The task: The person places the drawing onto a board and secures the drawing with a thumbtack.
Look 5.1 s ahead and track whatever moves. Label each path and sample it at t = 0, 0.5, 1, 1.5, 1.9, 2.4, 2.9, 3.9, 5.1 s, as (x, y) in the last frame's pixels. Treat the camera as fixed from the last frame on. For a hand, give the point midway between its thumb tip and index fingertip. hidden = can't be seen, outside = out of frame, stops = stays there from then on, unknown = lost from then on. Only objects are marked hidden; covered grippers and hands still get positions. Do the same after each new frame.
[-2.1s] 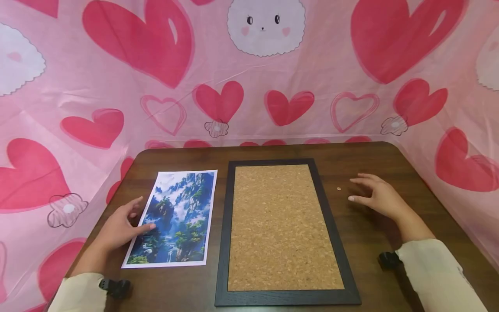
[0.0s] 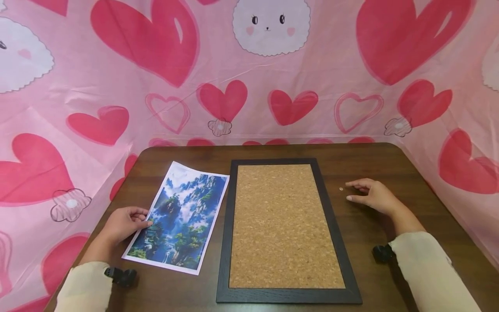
landscape drawing on paper: (182, 215) (180, 208) (175, 200) (178, 193) (177, 193) (179, 182) (180, 183) (229, 194) (245, 209)
left hand: (146, 222) (143, 219) (138, 212) (143, 206) (142, 206) (142, 198) (144, 200) (191, 204) (211, 215)
right hand: (349, 192) (348, 193) (348, 192) (348, 193) (333, 199) (333, 199) (316, 185) stops

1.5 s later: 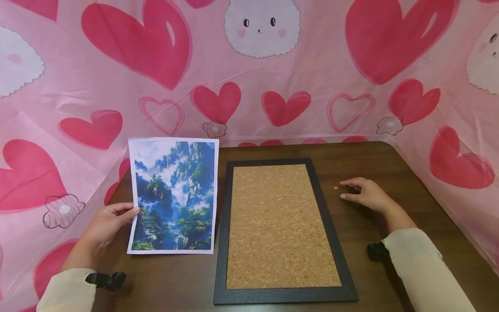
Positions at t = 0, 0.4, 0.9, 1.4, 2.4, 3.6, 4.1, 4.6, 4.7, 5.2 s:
landscape drawing on paper: (174, 196) (173, 196) (174, 185) (176, 185) (225, 196) (242, 210) stops
left hand: (138, 209) (137, 210) (137, 201) (138, 203) (187, 207) (207, 217) (208, 222) (210, 223) (209, 224) (211, 215)
right hand: (343, 191) (328, 198) (328, 198) (311, 185) stops

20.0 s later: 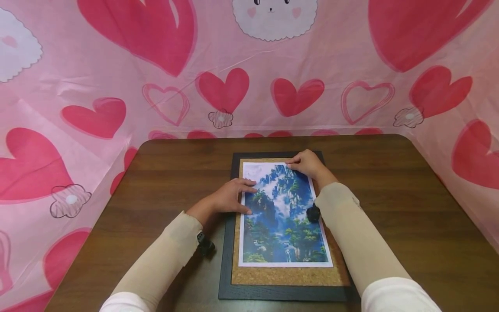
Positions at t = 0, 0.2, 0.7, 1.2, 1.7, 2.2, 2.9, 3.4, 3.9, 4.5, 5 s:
right hand: (288, 165) (289, 165) (289, 162) (290, 164) (290, 164) (289, 164) (290, 165) (291, 165) (294, 170) (302, 174) (321, 176)

